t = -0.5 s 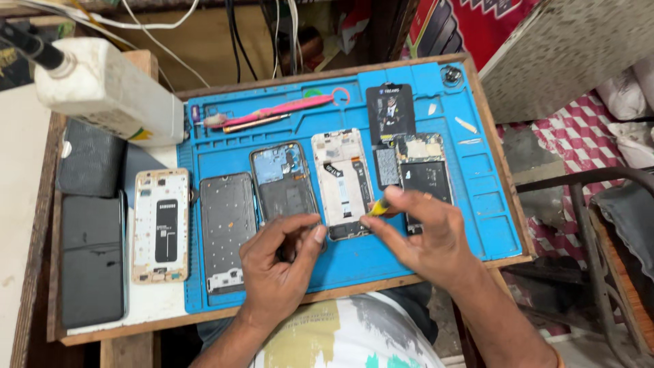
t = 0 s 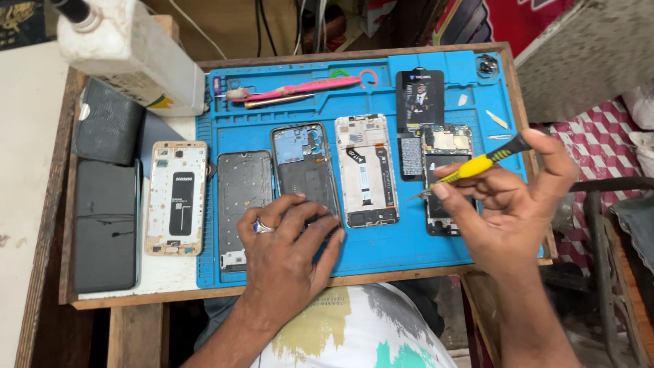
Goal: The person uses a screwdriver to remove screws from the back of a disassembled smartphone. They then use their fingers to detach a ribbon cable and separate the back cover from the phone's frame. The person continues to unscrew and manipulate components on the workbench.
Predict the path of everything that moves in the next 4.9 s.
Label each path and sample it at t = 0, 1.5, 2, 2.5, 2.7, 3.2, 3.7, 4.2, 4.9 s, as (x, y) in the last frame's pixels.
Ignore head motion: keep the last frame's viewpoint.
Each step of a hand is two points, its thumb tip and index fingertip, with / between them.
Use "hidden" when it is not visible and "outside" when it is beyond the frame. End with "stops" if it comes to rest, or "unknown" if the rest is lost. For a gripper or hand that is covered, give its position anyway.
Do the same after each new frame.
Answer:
yellow and black screwdriver: (478, 165) (437, 182) (438, 189) (455, 184) (416, 199) (418, 208) (434, 198) (446, 196) (453, 201)
left hand: (341, 240)/(335, 224) (382, 226)/(368, 192) (379, 232)/(375, 222) (385, 241)/(364, 241) (380, 234)/(357, 238) (375, 236)/(366, 230) (375, 251)/(364, 250) (380, 253)/(368, 246) (369, 225)/(372, 217)
right hand: (443, 189)/(516, 139) (420, 188)/(468, 142) (418, 202)/(468, 146) (431, 204)/(480, 143) (404, 217)/(428, 157) (403, 224)/(431, 169) (419, 213)/(452, 157) (429, 207)/(471, 155) (432, 209)/(491, 156)

